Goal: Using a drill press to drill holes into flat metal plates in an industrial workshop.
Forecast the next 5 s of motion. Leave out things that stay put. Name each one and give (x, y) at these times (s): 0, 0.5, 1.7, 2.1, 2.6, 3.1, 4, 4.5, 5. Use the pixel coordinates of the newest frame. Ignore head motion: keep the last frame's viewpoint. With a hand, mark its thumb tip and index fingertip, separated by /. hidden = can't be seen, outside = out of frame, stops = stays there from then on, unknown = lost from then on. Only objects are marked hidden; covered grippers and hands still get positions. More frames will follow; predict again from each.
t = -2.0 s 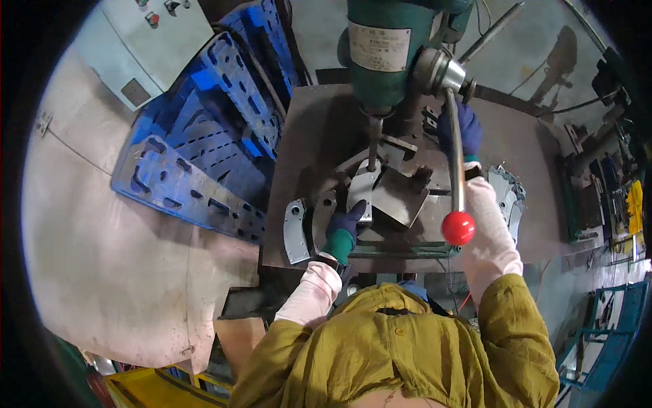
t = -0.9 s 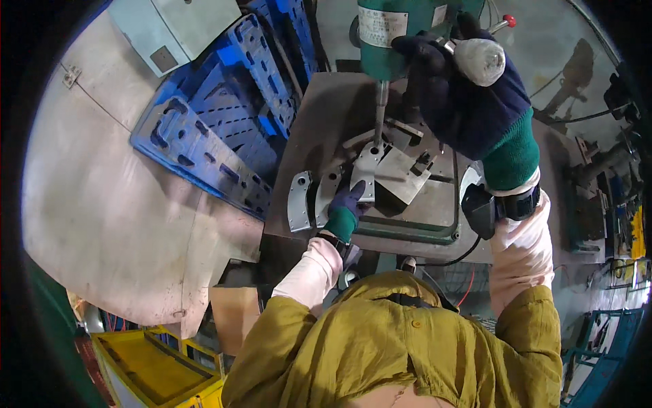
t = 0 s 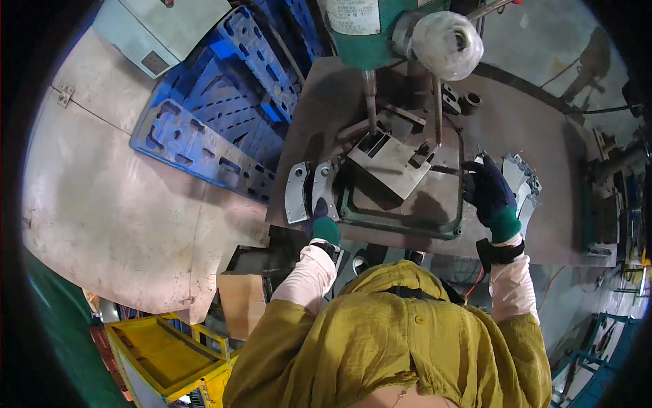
three-spoke drill press feed handle: (428, 41) (428, 41) (428, 41) (428, 41) (428, 41) (438, 32) (440, 53) (445, 52) (451, 55)
curved flat metal plate: (478, 173) (478, 173) (501, 143) (397, 223) (378, 209) (365, 159) stops
left hand: (316, 203)/(324, 206) (308, 199)/(315, 199) (363, 232)/(367, 233) (408, 234)/(416, 224) (359, 233)/(376, 223) (363, 167)/(368, 174) (360, 164)/(363, 169) (358, 169)/(352, 173) (360, 168)/(363, 173)
right hand: (490, 162)/(467, 164) (488, 191)/(498, 189) (501, 149)/(507, 130) (424, 234)/(421, 216) (478, 130)/(445, 117) (453, 3)/(376, 21) (400, 153)/(387, 135) (420, 111)/(422, 106) (433, 107)/(441, 98)

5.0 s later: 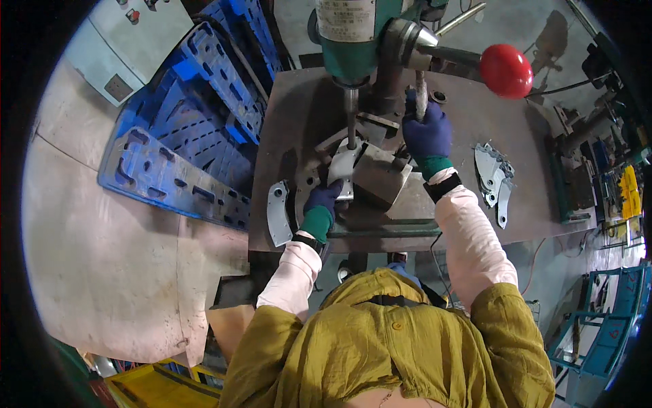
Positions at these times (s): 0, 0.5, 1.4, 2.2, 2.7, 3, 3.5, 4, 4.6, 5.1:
three-spoke drill press feed handle: (421, 57) (428, 53) (418, 57) (422, 49) (422, 49) (422, 49) (422, 49) (422, 49) (422, 49) (445, 43)
curved flat metal plate: (343, 169) (341, 169) (342, 169) (269, 221) (278, 211) stops
curved flat metal plate: (486, 168) (486, 168) (486, 168) (486, 168) (486, 168) (486, 168) (486, 168) (475, 173) (403, 209) (344, 167)
left hand: (338, 180)/(341, 185) (339, 181)/(341, 185) (336, 175)/(340, 183) (265, 235)/(266, 236) (275, 228)/(264, 225) (272, 232)/(265, 223) (248, 240)/(239, 230) (295, 223)/(292, 213) (378, 239)/(376, 217) (344, 178)/(343, 184)
right hand: (409, 110)/(415, 100) (414, 106)/(418, 89) (403, 124)/(369, 132) (443, 154)/(420, 152) (484, 184)/(466, 185) (501, 198)/(490, 199) (481, 192)/(500, 178) (474, 187)/(477, 179) (437, 179)/(427, 171) (493, 23)/(411, 28)

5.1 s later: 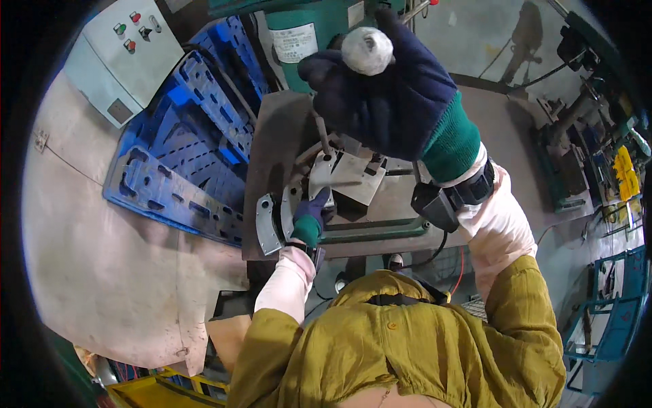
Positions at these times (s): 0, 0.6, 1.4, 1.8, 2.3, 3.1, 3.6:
three-spoke drill press feed handle: (375, 47) (362, 64) (380, 62) (387, 63) (395, 60) (373, 58) (370, 39)
right hand: (395, 16)/(319, 43) (351, 97)/(320, 104) (369, 127)/(369, 115) (375, 121)/(379, 106) (376, 109)/(383, 99) (368, 128)/(371, 124) (379, 26)/(340, 24)

